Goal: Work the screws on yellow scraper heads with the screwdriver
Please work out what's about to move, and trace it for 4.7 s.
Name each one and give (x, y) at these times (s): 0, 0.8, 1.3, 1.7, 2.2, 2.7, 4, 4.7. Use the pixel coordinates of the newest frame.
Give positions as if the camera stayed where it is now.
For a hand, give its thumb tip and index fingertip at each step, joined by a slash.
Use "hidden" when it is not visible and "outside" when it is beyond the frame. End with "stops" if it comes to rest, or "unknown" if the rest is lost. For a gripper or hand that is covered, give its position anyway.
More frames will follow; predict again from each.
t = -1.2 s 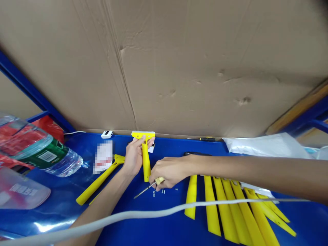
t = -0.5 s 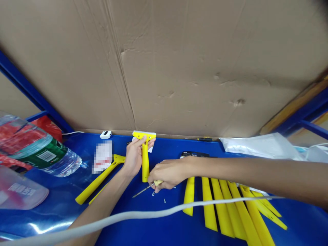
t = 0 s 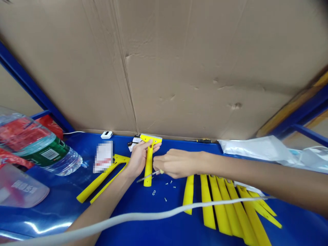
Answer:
yellow scraper with metal blade: (150, 156) (160, 171) (165, 176) (168, 178) (177, 161) (161, 157) (160, 157) (165, 161)
yellow and black screwdriver: (159, 172) (166, 140) (183, 145) (188, 148) (195, 144) (212, 152) (178, 177) (215, 135)
left hand: (155, 141)/(154, 141) (171, 152)/(173, 152) (180, 159)/(182, 160) (184, 163)/(179, 150) (171, 170)/(188, 159) (166, 145)/(161, 139) (164, 145)/(161, 141) (170, 149)/(166, 143)
right hand: (164, 169)/(162, 172) (161, 146)/(162, 144) (171, 154)/(177, 152) (176, 158)/(180, 156) (181, 152)/(185, 151) (199, 159)/(202, 161) (180, 177)/(179, 179) (199, 136)/(198, 137)

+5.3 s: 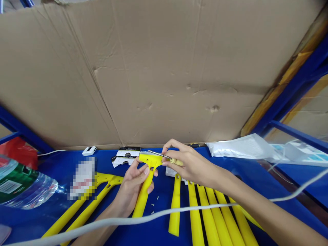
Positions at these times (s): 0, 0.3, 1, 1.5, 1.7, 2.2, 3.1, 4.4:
yellow and black screwdriver: (174, 161) (174, 162) (177, 153) (186, 140) (191, 142) (188, 141) (178, 150) (169, 153)
left hand: (152, 168)/(150, 159) (154, 169)/(151, 163) (153, 170)/(151, 164) (149, 166)/(145, 163) (150, 166)/(145, 163) (152, 166)/(148, 163) (156, 170)/(150, 165) (151, 168)/(145, 164)
right hand: (166, 162)/(164, 165) (166, 164)/(167, 167) (163, 164)/(166, 156) (182, 146)/(175, 125) (184, 147)/(183, 140) (190, 146)/(191, 138) (180, 153)/(179, 145) (169, 159)/(158, 150)

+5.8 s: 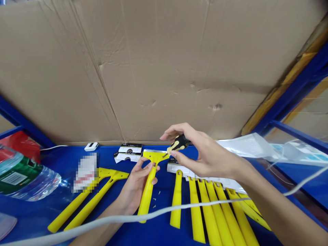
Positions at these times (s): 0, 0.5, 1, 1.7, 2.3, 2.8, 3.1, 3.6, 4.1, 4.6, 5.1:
yellow scraper with metal blade: (150, 181) (150, 181) (150, 181) (150, 181) (150, 181) (150, 181) (150, 181) (149, 180) (149, 181) (142, 169) (142, 171)
yellow and black screwdriver: (174, 146) (175, 145) (175, 146) (174, 147) (174, 145) (173, 147) (171, 148) (173, 147) (172, 148) (169, 161) (165, 170)
left hand: (156, 164)/(149, 159) (156, 165)/(149, 160) (156, 164)/(150, 160) (155, 164)/(149, 159) (155, 164)/(148, 159) (156, 164)/(149, 160) (155, 164)/(149, 159) (154, 164)/(148, 160) (156, 165)/(149, 159) (145, 155)/(139, 153) (147, 156)/(141, 155)
right hand: (173, 154)/(165, 136) (175, 152)/(163, 137) (172, 154)/(168, 145) (174, 155)/(165, 141) (172, 152)/(169, 141) (175, 154)/(165, 141) (172, 153)/(168, 147) (174, 152)/(171, 146) (169, 157)/(170, 146) (165, 165)/(166, 154) (159, 174)/(163, 164)

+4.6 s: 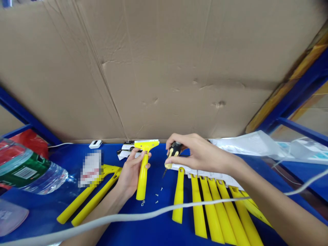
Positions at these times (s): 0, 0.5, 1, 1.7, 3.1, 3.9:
yellow scraper with metal blade: (144, 166) (145, 168) (148, 171) (146, 171) (157, 183) (157, 183)
yellow and black screwdriver: (171, 158) (167, 166) (173, 159) (169, 172) (179, 143) (178, 144)
small silver screw: (162, 189) (162, 189) (162, 189) (166, 194) (164, 160) (164, 160)
left hand: (147, 153)/(141, 150) (149, 153)/(143, 152) (153, 156)/(147, 154) (153, 155)/(148, 153) (167, 171)/(168, 164) (167, 171)/(168, 164)
right hand: (166, 162)/(167, 151) (161, 170)/(165, 161) (170, 161)/(170, 151) (164, 177)/(163, 165) (178, 147)/(179, 138) (177, 148)/(178, 139)

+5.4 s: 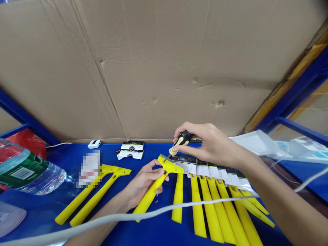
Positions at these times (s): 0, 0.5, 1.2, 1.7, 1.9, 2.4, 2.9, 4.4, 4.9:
yellow and black screwdriver: (177, 146) (173, 149) (168, 151) (169, 150) (169, 148) (169, 149) (172, 151) (171, 148) (170, 148)
left hand: (168, 171)/(167, 164) (166, 170)/(161, 164) (164, 167)/(158, 163) (164, 166)/(158, 162) (164, 167)/(157, 162) (162, 164)/(156, 161) stops
right hand: (175, 149)/(176, 141) (174, 155)/(167, 144) (170, 159)/(164, 149) (167, 157)/(170, 147) (171, 155)/(163, 141) (172, 157)/(165, 148) (169, 159)/(170, 147) (171, 156)/(165, 140) (173, 157)/(164, 146)

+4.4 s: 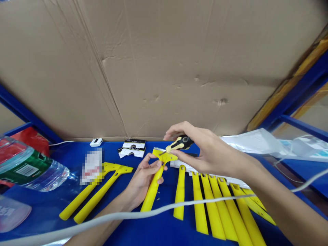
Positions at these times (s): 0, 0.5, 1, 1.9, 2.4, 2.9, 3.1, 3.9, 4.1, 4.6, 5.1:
right hand: (173, 153)/(167, 138) (175, 155)/(167, 143) (172, 155)/(168, 143) (172, 158)/(168, 140) (174, 158)/(166, 141) (173, 155)/(167, 143) (174, 157)/(167, 139) (169, 161)/(164, 138) (170, 159)/(165, 138) (174, 156)/(163, 145) (172, 157)/(163, 146)

